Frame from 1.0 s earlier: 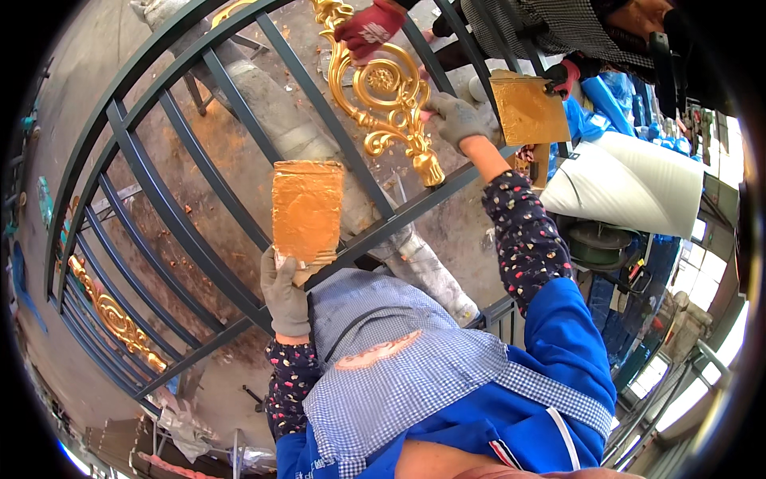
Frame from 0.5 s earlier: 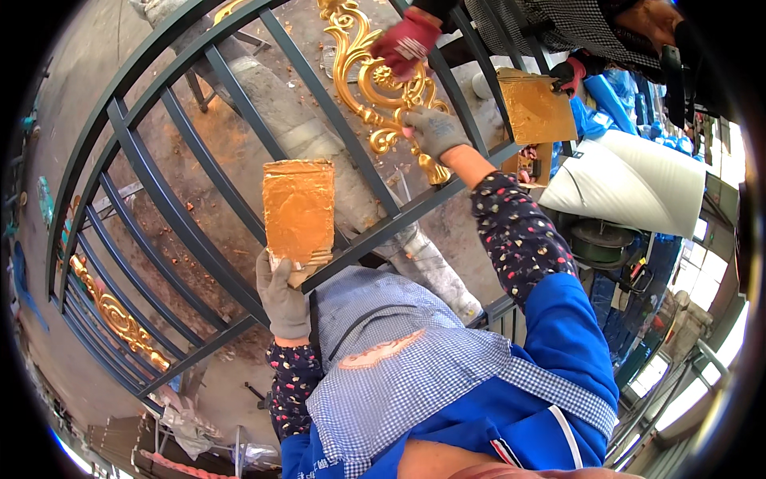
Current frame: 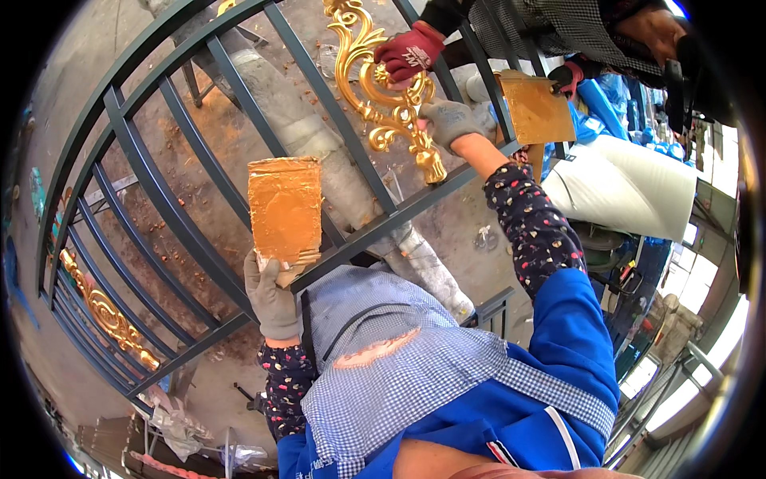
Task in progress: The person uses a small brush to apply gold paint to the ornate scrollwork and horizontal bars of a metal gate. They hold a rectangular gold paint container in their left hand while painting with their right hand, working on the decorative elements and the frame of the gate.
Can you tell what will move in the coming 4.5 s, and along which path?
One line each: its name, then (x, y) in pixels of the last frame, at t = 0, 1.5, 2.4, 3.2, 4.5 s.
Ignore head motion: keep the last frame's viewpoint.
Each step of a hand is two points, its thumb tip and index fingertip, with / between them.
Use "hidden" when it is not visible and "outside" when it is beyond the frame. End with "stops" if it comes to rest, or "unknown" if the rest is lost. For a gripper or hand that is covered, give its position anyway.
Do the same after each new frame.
cardboard palette covered in gold paint: (285, 213) (289, 219) (309, 235) (308, 241) (287, 409)
small pink sponge applicator: (421, 123) (426, 166) hidden hidden (294, 407)
left hand: (271, 260)/(267, 242) (274, 269)/(269, 248) (295, 285)/(288, 260) (297, 292)/(290, 265) (302, 421)/(286, 412)
right hand: (420, 125)/(418, 118) (433, 164)/(428, 159) (428, 188)/(427, 184) (440, 160)/(438, 157) (339, 413)/(321, 422)

